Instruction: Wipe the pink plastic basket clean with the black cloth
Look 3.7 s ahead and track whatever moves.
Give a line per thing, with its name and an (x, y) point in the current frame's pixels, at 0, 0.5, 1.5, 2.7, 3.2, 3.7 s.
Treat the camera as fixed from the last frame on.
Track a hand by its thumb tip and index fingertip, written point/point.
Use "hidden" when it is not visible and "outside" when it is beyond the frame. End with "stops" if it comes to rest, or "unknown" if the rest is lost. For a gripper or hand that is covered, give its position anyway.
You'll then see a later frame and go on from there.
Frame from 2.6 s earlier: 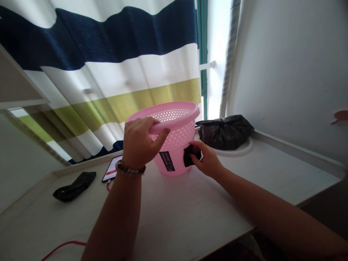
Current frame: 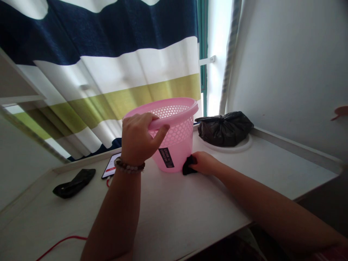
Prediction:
black cloth: (189, 165) (190, 153) (189, 163) (187, 157) (191, 153) (190, 161)
left hand: (168, 127)/(159, 124) (168, 127)/(160, 123) (168, 127)/(160, 124) (166, 128)/(159, 125) (161, 130)/(160, 128) (164, 131)/(161, 125)
right hand: (191, 166)/(193, 165) (194, 151)/(195, 154) (191, 164)/(192, 164) (189, 159)/(189, 158) (193, 156)/(193, 151) (191, 165)/(194, 162)

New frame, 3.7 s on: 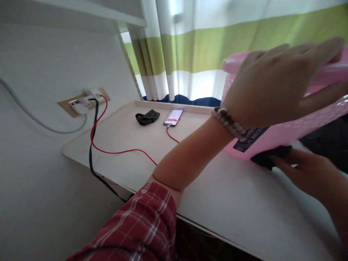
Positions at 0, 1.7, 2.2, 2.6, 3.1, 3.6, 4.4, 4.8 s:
black cloth: (269, 157) hidden (288, 147) (291, 145) (295, 142) (268, 157) stops
left hand: outside/(323, 76) outside/(328, 73) outside/(330, 73) outside/(333, 72) outside/(340, 70) stops

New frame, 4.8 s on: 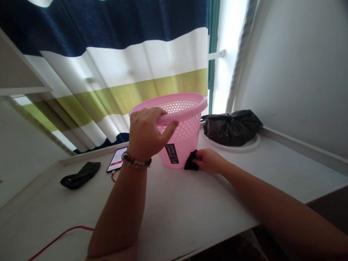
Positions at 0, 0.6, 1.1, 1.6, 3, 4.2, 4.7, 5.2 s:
black cloth: (191, 161) (194, 153) (194, 151) (194, 153) (195, 149) (193, 153) (193, 151) (193, 147)
right hand: (195, 161)/(198, 164) (198, 153)/(199, 155) (199, 151)/(202, 154) (199, 153)/(200, 153) (200, 149)/(201, 150) (196, 155)/(198, 156) (197, 153)/(199, 154) (199, 149)/(199, 140)

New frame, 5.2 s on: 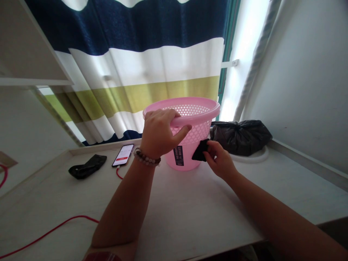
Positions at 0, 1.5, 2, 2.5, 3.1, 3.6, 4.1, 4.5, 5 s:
black cloth: (200, 151) (204, 168) (205, 169) (203, 171) (199, 163) (200, 161) (200, 166) (202, 158) (201, 160)
right hand: (206, 154)/(207, 145) (209, 166)/(215, 166) (210, 167)/(214, 167) (209, 164)/(215, 165) (203, 161)/(207, 162) (205, 158)/(205, 162) (203, 166)/(206, 166) (205, 158)/(206, 161) (204, 162)/(204, 162)

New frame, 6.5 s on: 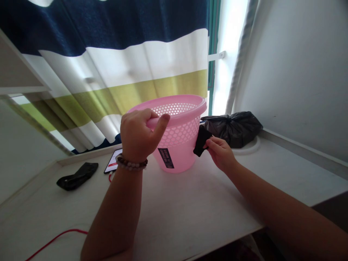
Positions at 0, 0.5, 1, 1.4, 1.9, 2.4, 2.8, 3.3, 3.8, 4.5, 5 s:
black cloth: (202, 141) (200, 144) (195, 150) (191, 172) (202, 145) (192, 166) (194, 152) (190, 163) (191, 164) (195, 155) (195, 154)
right hand: (208, 141)/(207, 145) (197, 151)/(201, 134) (198, 154)/(198, 145) (195, 171)/(193, 169) (206, 147)/(205, 142) (196, 166)/(197, 165) (198, 153)/(197, 152) (191, 161)/(188, 165) (191, 161)/(190, 165) (194, 152)/(191, 158) (196, 154)/(196, 155)

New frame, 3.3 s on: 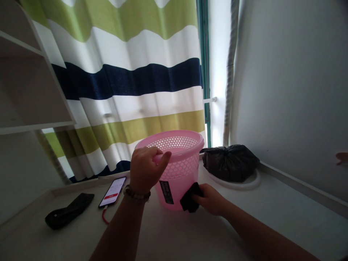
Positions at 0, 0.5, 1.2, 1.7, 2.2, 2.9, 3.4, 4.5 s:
black cloth: (191, 198) (192, 200) (196, 190) (196, 188) (193, 202) (194, 187) (192, 190) (192, 185)
right hand: (192, 196)/(189, 200) (192, 195)/(191, 201) (194, 186)/(193, 193) (197, 188)/(197, 189) (197, 200)/(196, 197) (197, 188)/(197, 187) (197, 193)/(198, 194) (198, 188)/(197, 188)

